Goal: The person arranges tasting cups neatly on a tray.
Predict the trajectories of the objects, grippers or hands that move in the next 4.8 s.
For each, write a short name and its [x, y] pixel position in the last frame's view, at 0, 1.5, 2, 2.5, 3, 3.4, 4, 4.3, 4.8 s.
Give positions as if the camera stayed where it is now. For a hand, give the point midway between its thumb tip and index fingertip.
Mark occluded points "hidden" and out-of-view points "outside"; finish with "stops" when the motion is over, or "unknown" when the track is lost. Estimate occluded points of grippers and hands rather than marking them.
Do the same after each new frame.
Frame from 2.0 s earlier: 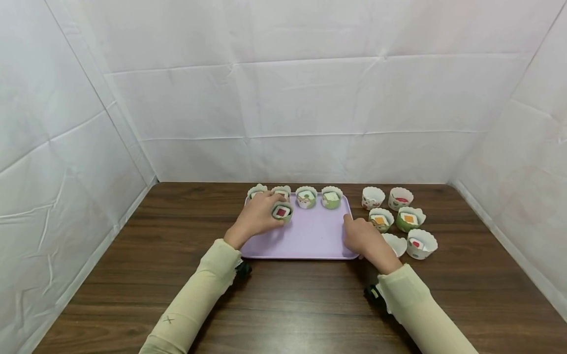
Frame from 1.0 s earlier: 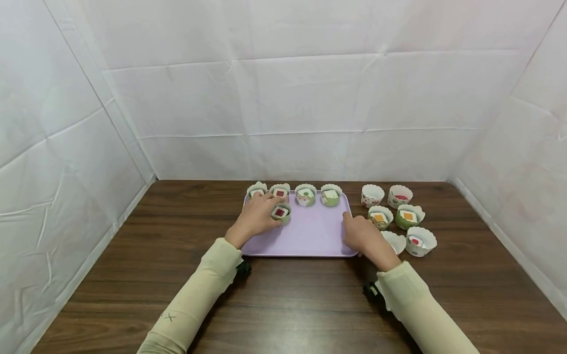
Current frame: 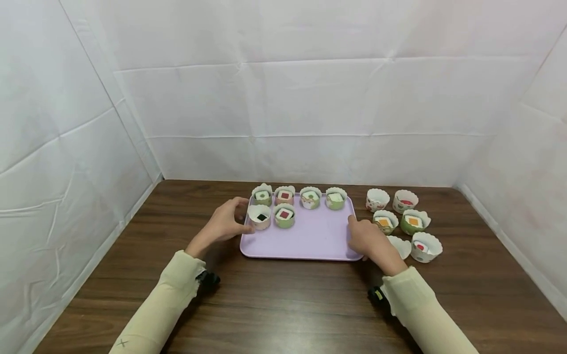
left hand: [255, 214] [253, 227] stops
right hand: [351, 227] [383, 202] [408, 210] [422, 231] [423, 237] [421, 241] [420, 243] [423, 242] [428, 235]

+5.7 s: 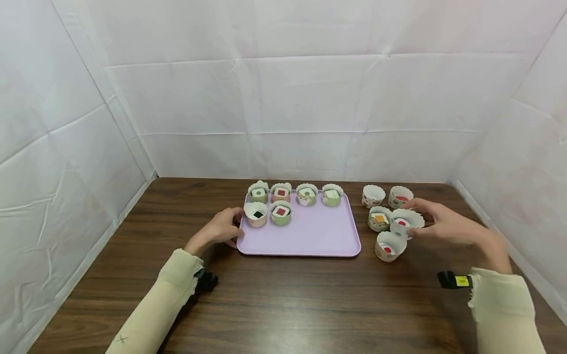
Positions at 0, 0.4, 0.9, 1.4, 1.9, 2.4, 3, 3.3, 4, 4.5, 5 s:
white floral paper cup with red-centered sushi: [407, 223] [383, 216] [349, 210] [324, 206] [310, 210] [308, 213] stops
right hand: [400, 220] [376, 213] [346, 208] [323, 203] [310, 206] [309, 209] [309, 210] [308, 209] [309, 210] [311, 211] [316, 204]

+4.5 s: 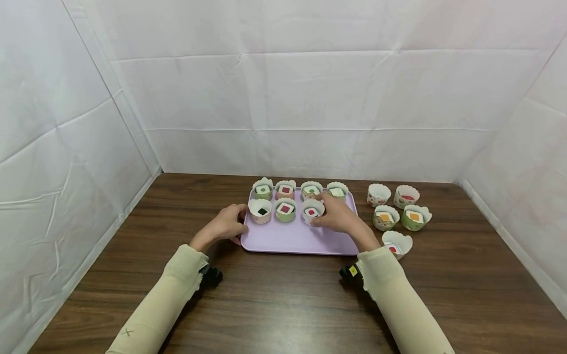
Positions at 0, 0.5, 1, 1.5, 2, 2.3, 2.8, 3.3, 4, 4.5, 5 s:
pale pink paper cup with red-centered sushi: [397, 245] [397, 245] [397, 245] [397, 245] [397, 245] [397, 245] [397, 245] [397, 245] [399, 246] [399, 243] [389, 236]
right hand: [315, 209] [321, 202] [334, 213] [367, 223] [381, 230] [386, 234] [384, 242] [388, 245] [391, 244] [393, 239] [381, 232]

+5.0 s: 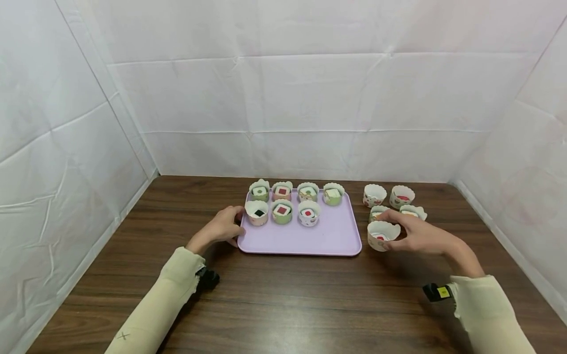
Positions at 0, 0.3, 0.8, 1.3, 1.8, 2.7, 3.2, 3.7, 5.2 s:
pale pink paper cup with red-centered sushi: [383, 236] [373, 229] [362, 214] [348, 208] [340, 210] stops
right hand: [377, 232] [368, 227] [356, 210] [346, 204] [339, 205] [338, 207] [338, 207] [342, 203] [413, 197]

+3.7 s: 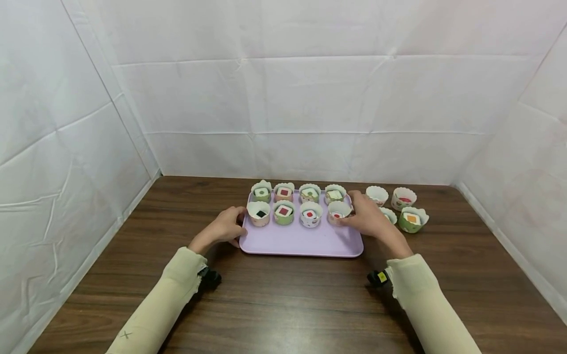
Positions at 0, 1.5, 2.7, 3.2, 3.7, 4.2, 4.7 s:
right hand: [344, 204] [415, 199] [409, 211] [409, 214] [412, 214] [416, 211] [407, 204]

